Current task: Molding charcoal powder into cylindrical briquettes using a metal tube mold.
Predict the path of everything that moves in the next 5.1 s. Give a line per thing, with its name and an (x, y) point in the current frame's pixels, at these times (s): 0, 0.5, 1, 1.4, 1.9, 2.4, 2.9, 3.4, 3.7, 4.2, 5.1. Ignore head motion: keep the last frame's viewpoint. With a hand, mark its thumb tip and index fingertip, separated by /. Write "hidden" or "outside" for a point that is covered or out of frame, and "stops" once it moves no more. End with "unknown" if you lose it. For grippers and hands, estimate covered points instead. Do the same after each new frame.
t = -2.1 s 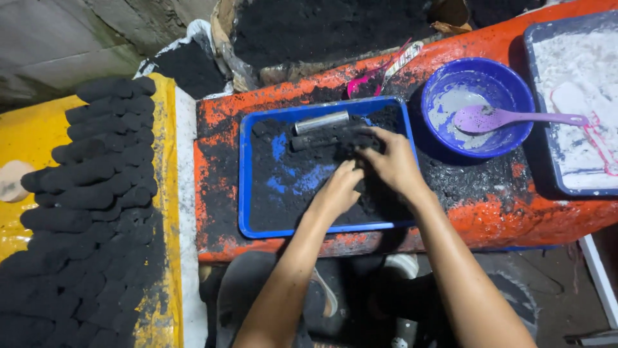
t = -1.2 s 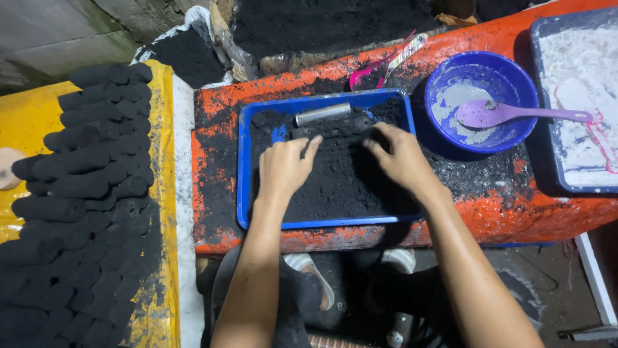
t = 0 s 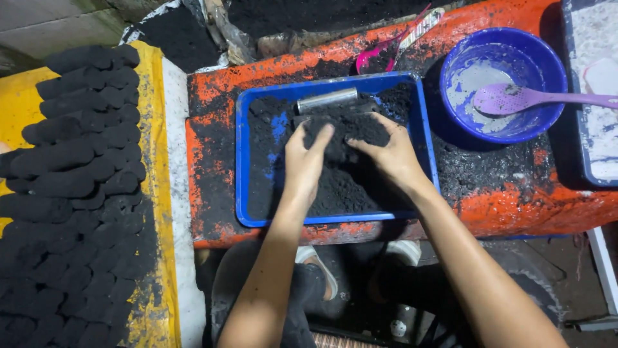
damp black charcoal powder: (340, 145) (327, 158) (329, 159) (337, 157) (345, 152) (348, 156) (346, 161) (332, 162) (328, 165) (335, 158) (353, 158)
left hand: (332, 125)/(322, 116) (265, 123)/(261, 104) (272, 131)/(258, 111) (315, 151)/(304, 131) (357, 142)/(353, 129) (356, 139)/(352, 133) (337, 142)/(339, 141) (329, 137)/(328, 132) (321, 130)/(321, 126) (322, 151)/(311, 132) (348, 146)/(345, 137)
right hand: (345, 143)/(353, 119) (360, 150)/(360, 132) (358, 151)/(359, 137) (360, 146)/(358, 134) (356, 137)/(351, 125) (365, 136)/(362, 135) (372, 142)/(372, 144) (338, 208)/(333, 140) (338, 185)/(326, 150) (349, 159)/(345, 137) (375, 131)/(380, 125)

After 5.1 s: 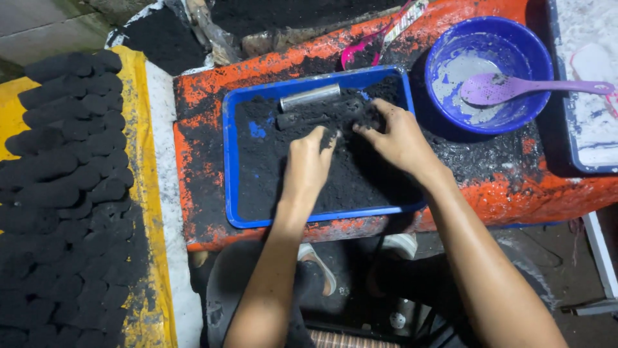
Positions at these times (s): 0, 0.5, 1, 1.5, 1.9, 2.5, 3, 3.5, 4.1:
damp black charcoal powder: (340, 155) (334, 157) (325, 136) (335, 139) (338, 137) (333, 158) (319, 161) (313, 159) (321, 154)
left hand: (334, 143)/(332, 134) (317, 133)/(308, 134) (344, 134)/(313, 135) (326, 119)/(310, 107) (329, 123)/(326, 120) (319, 139)/(316, 147) (307, 136)/(304, 134) (294, 119)/(291, 126) (303, 138)/(292, 127)
right hand: (360, 127)/(365, 121) (369, 137)/(368, 116) (324, 166)/(340, 118) (346, 112)/(347, 108) (347, 115)/(351, 126) (358, 125)/(362, 133) (331, 206)/(334, 126) (325, 153)/(321, 139) (339, 121)/(343, 132)

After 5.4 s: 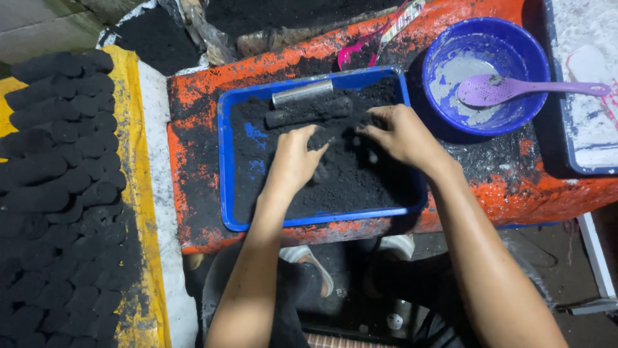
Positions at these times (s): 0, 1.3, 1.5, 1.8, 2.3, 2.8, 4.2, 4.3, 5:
damp black charcoal powder: (338, 155) (317, 158) (322, 152) (326, 157) (358, 143) (348, 159) (327, 160) (326, 159) (311, 164)
left hand: (325, 143)/(330, 133) (305, 120)/(303, 145) (302, 122)/(301, 139) (310, 140)/(290, 123) (373, 187)/(366, 143) (327, 157)/(327, 140) (307, 135)/(310, 130) (303, 140)/(304, 126) (296, 125)/(293, 148)
right hand: (358, 135)/(361, 133) (327, 138)/(328, 145) (326, 133)/(330, 130) (342, 127)/(347, 139) (359, 113)/(359, 103) (358, 111)/(370, 129) (351, 142)/(351, 113) (351, 160)/(360, 109) (321, 156)/(317, 130)

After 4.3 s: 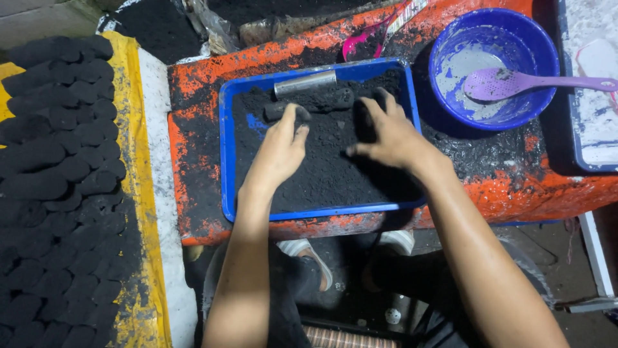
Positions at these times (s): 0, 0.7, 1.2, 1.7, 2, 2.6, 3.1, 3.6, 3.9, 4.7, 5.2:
damp black charcoal powder: (328, 150) (312, 155) (323, 147) (325, 148) (326, 151) (322, 156) (324, 157) (329, 154) (327, 159) (329, 157) (331, 155)
left hand: (305, 129)/(306, 115) (299, 114)/(295, 138) (297, 129)/(306, 118) (298, 143)/(307, 122) (309, 147)/(313, 129) (309, 141)/(315, 123) (306, 136)/(302, 140) (305, 172)/(301, 140) (314, 153)/(315, 136) (317, 139)/(307, 144) (314, 129)/(308, 120)
right hand: (354, 151)/(363, 99) (323, 146)/(319, 120) (337, 129)/(343, 120) (348, 129)/(345, 113) (348, 121)/(347, 113) (343, 148)/(336, 129) (346, 131)/(345, 122) (359, 162)/(366, 115) (350, 156)/(341, 138) (351, 134)/(352, 121) (358, 145)/(357, 110)

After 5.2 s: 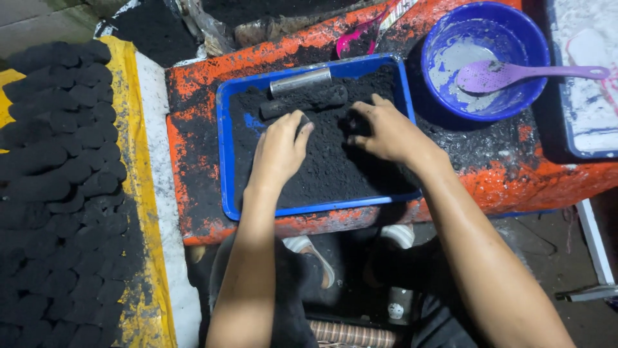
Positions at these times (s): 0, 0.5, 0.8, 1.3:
damp black charcoal powder: (328, 150) (330, 158) (328, 140) (334, 131)
left hand: (311, 124)/(304, 116) (310, 168)/(277, 141) (343, 146)/(299, 133) (343, 122)/(323, 109)
right hand: (354, 139)/(352, 105) (361, 197)/(382, 136) (337, 194)/(356, 116) (335, 148)/(339, 109)

